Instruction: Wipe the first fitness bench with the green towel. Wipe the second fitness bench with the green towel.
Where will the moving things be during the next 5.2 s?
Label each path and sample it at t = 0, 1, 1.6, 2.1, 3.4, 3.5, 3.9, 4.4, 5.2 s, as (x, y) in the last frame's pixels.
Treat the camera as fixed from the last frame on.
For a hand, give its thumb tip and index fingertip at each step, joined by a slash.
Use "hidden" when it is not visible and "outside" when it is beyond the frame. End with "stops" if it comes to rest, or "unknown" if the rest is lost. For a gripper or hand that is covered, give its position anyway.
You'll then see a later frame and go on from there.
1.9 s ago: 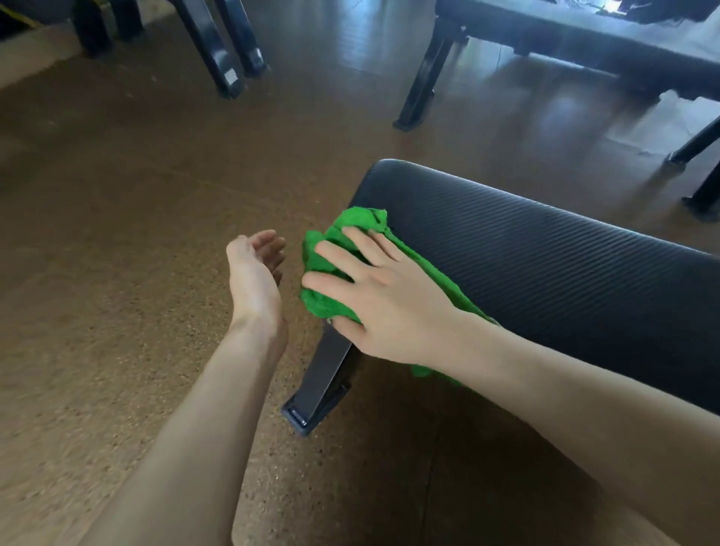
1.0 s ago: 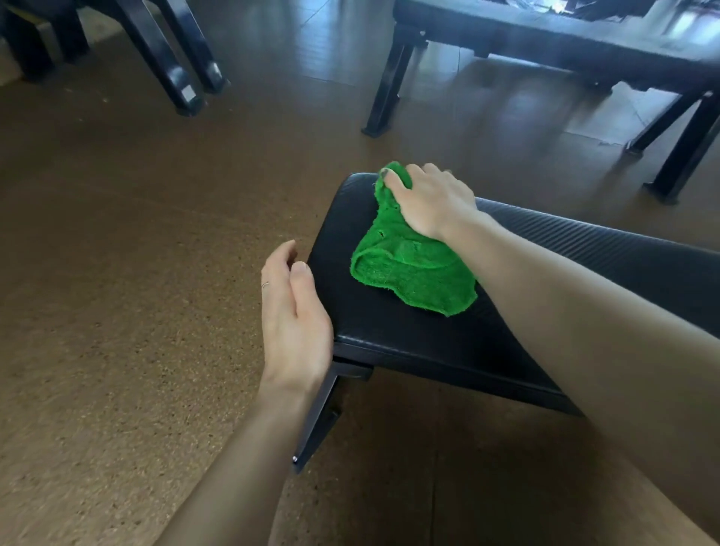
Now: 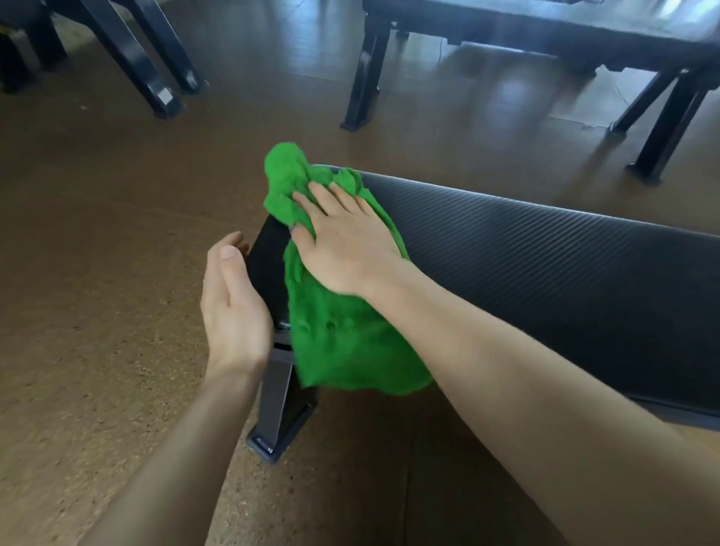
green towel: (338, 293) (289, 290) hidden hidden outside outside outside outside outside
left hand: (222, 250)/(238, 231) (217, 141)/(191, 142) unknown
right hand: (294, 224)/(298, 190) (273, 211)/(261, 242) unknown

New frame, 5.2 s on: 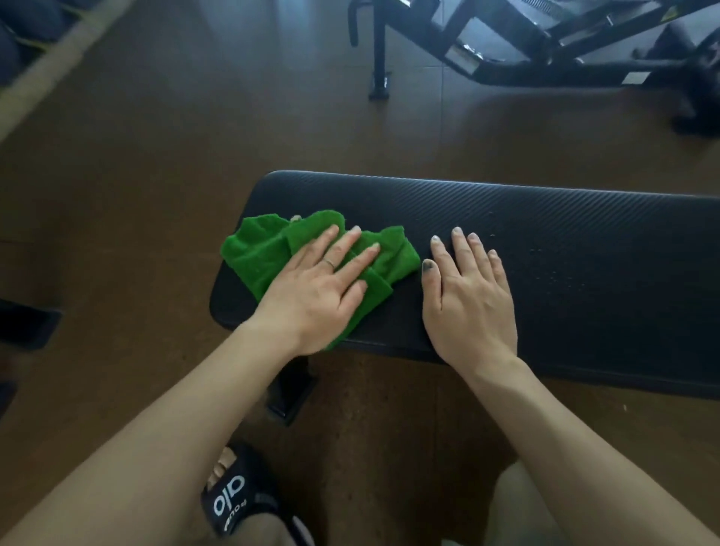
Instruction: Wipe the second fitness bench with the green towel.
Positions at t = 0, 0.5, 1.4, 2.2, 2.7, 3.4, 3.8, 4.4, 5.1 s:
green towel: (315, 265) (298, 282) (299, 203) (282, 200) (259, 225) (269, 200) (325, 248) (359, 213) (265, 301)
left hand: (362, 274)/(373, 236) (357, 305)/(356, 255) (338, 200)/(336, 173) (276, 193)/(271, 176) (240, 207)/(236, 219) (277, 179)/(259, 182) (388, 264)/(397, 233) (409, 215)/(411, 188) (298, 281)/(289, 256)
right hand: (432, 263)/(441, 235) (432, 265)/(442, 235) (373, 212)/(383, 189) (373, 215)/(382, 186) (368, 216)/(382, 187) (368, 213)/(382, 185) (435, 193)/(438, 183) (440, 215)/(453, 194) (439, 219)/(450, 200)

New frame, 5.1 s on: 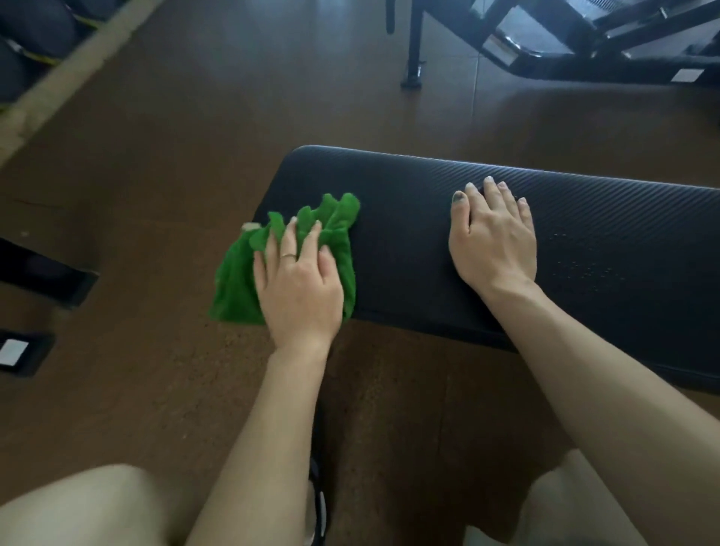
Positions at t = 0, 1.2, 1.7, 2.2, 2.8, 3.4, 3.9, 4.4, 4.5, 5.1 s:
green towel: (287, 265) (425, 244) (456, 218) (487, 181) (514, 198) (551, 213) (551, 239) (574, 284) (577, 277) (603, 274)
left hand: (320, 248)/(312, 224) (485, 253)/(492, 212) (512, 226)/(515, 192) (538, 171)/(538, 164) (566, 205)/(576, 179) (605, 223)/(617, 196) (611, 263)/(633, 231) (640, 334)/(663, 301) (641, 317)/(662, 289) (659, 321)/(682, 290)
right hand: (463, 196)/(475, 181) (549, 219)/(554, 192) (553, 215)/(556, 194) (556, 213)/(562, 199) (641, 223)/(667, 202) (670, 250)/(685, 223) (690, 261)/(699, 226) outside outside/(719, 243) outside

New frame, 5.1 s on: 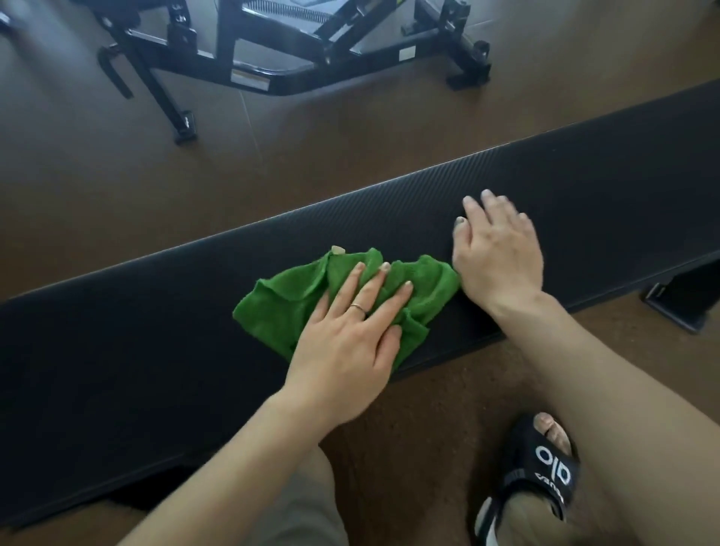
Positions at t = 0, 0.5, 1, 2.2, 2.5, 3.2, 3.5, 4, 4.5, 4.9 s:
green towel: (343, 302) (364, 244) (377, 260) (470, 295) (471, 308) (490, 241) (489, 166) (519, 227) (560, 263) (560, 187)
left hand: (396, 325)/(408, 282) (423, 266)/(426, 227) (435, 270)/(437, 234) (526, 320)/(519, 273) (521, 319)/(507, 280) (547, 235)/(533, 199) (533, 151)/(519, 129) (578, 217)/(573, 182) (623, 271)/(603, 233) (619, 182)/(606, 155)
right hand: (462, 219)/(466, 193) (479, 216)/(483, 189) (488, 212)/(489, 194) (559, 211)/(548, 180) (580, 219)/(549, 189) (595, 204)/(564, 177) (600, 190)/(587, 164) (619, 185)/(601, 174) (643, 167)/(624, 158) (670, 169)/(652, 155)

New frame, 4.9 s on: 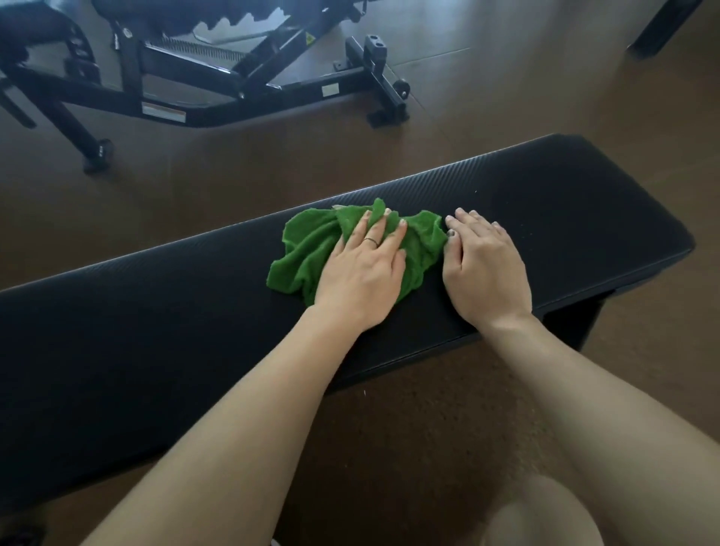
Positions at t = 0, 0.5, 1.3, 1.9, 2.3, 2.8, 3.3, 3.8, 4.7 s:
green towel: (352, 250) (359, 309) (354, 311) (383, 228) (422, 188) (415, 235) (441, 266) (470, 220) (469, 275)
left hand: (402, 248)/(402, 217) (420, 318)/(421, 281) (409, 360)/(393, 303) (433, 244)/(441, 214) (451, 193)/(456, 169) (457, 258)/(473, 228) (492, 314)/(501, 272) (534, 257)/(538, 223) (509, 305)/(527, 270)
right hand: (454, 236)/(454, 218) (456, 236)/(455, 218) (461, 237)/(458, 219) (486, 229)/(488, 219) (487, 224)/(499, 212) (536, 212)/(548, 189) (545, 223)/(545, 196) (565, 218)/(559, 197) (583, 227)/(578, 205)

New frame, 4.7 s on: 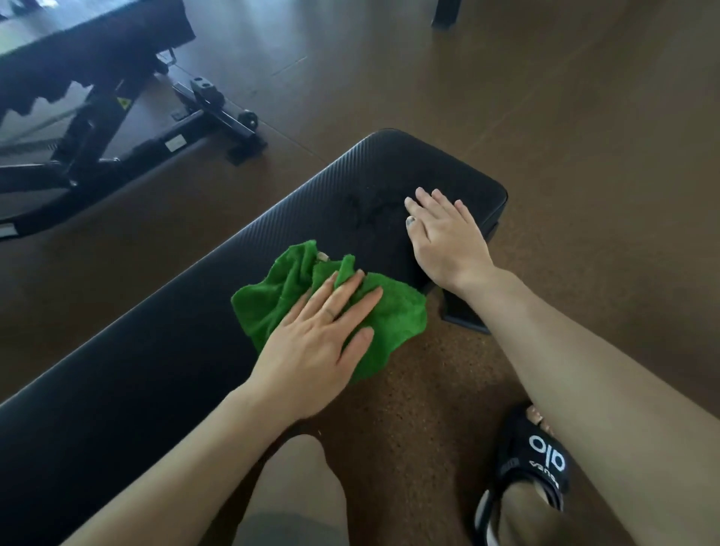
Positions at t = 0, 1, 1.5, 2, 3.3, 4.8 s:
green towel: (326, 308) (341, 241) (353, 177) (355, 171) (357, 161) (366, 157)
left hand: (369, 322)/(377, 279) (381, 243)/(386, 210) (388, 168)/(384, 145) (393, 157)/(380, 136) (392, 144)/(382, 124) (396, 126)/(370, 121)
right hand: (415, 216)/(409, 195) (439, 201)/(435, 177) (394, 131)/(388, 121) (396, 119)/(386, 122) (406, 110)/(391, 138) (415, 116)/(394, 143)

